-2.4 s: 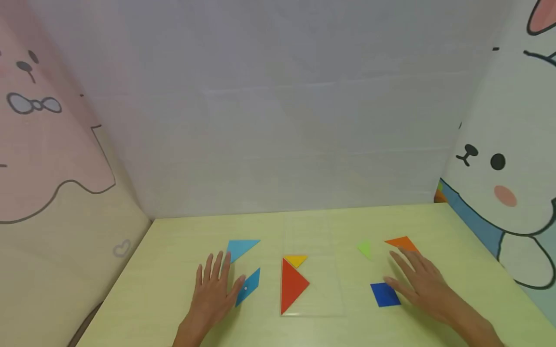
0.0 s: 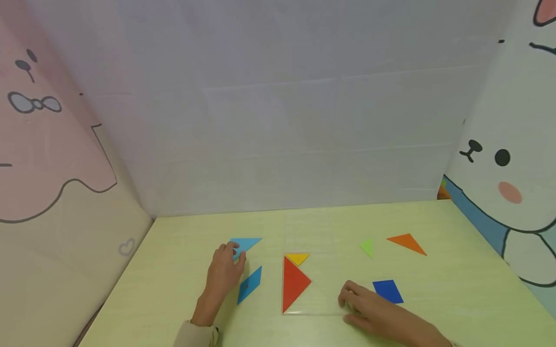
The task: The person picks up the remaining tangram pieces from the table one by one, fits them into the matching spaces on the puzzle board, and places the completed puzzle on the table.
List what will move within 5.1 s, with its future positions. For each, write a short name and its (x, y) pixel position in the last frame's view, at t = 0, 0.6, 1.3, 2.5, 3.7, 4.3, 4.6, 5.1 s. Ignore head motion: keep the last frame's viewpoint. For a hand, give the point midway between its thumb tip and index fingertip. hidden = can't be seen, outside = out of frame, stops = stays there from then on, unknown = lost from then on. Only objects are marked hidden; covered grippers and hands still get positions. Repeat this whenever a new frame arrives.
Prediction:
left hand: (240, 251) (239, 250) (233, 242) (235, 243) stops

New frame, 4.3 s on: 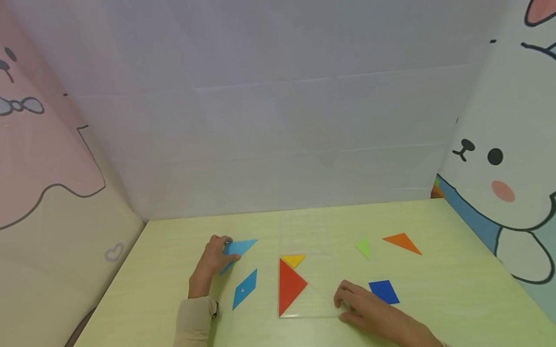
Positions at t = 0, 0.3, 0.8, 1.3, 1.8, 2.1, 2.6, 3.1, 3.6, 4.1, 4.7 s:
large light blue triangle: (235, 249) (234, 249) (233, 250) (232, 249) (235, 252) (239, 250) (245, 249) (253, 250) (265, 253) (280, 260) (291, 272)
left hand: (233, 249) (232, 248) (231, 248) (229, 247) (232, 244) (236, 241) (242, 239) (251, 241) (264, 245) (279, 252) (292, 262)

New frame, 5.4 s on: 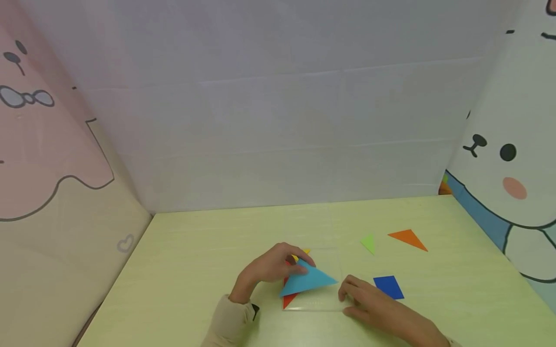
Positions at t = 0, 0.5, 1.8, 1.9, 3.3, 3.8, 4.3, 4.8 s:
large light blue triangle: (307, 279) (311, 287) (314, 295) (314, 295) (315, 300) stops
left hand: (309, 271) (314, 278) (320, 285) stops

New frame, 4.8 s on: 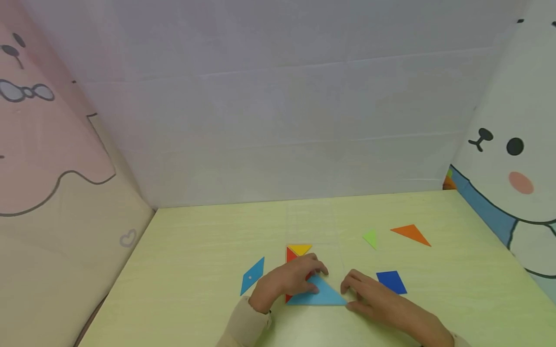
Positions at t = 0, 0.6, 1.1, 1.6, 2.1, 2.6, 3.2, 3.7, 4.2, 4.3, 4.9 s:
left hand: (321, 284) (318, 275) (301, 265) (286, 265) (275, 266) (260, 265) (255, 268) (256, 270) (257, 270) stops

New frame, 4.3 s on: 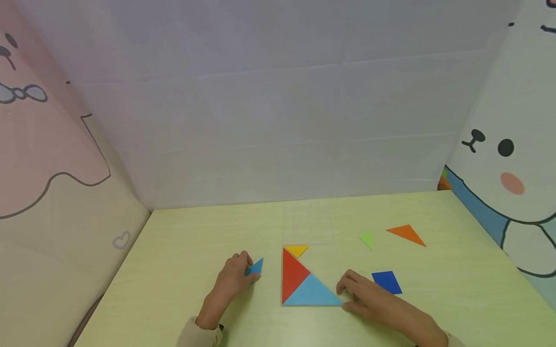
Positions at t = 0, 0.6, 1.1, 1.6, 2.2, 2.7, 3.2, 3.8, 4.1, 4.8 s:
blue parallelogram: (255, 270) (254, 273) (256, 273) (262, 270) (270, 267) (279, 266) (290, 265) (303, 264) (310, 266) (322, 267)
left hand: (253, 271) (256, 269) (259, 266) (264, 258) (270, 253) (279, 250) (289, 249) (300, 248) (306, 249) (319, 251)

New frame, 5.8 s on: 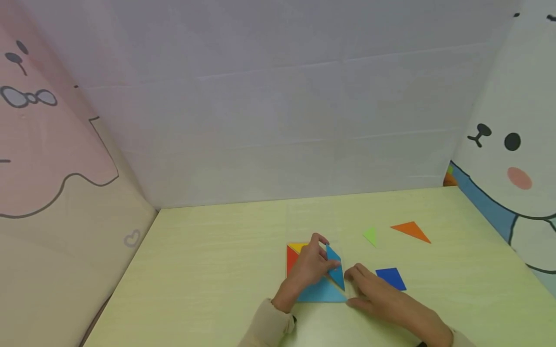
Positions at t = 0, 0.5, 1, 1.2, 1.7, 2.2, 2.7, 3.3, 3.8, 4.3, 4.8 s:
left hand: (332, 254) (333, 259) (334, 261) (334, 263) (333, 266) (333, 268) (337, 272) (339, 276) (338, 275) (337, 272) (332, 270)

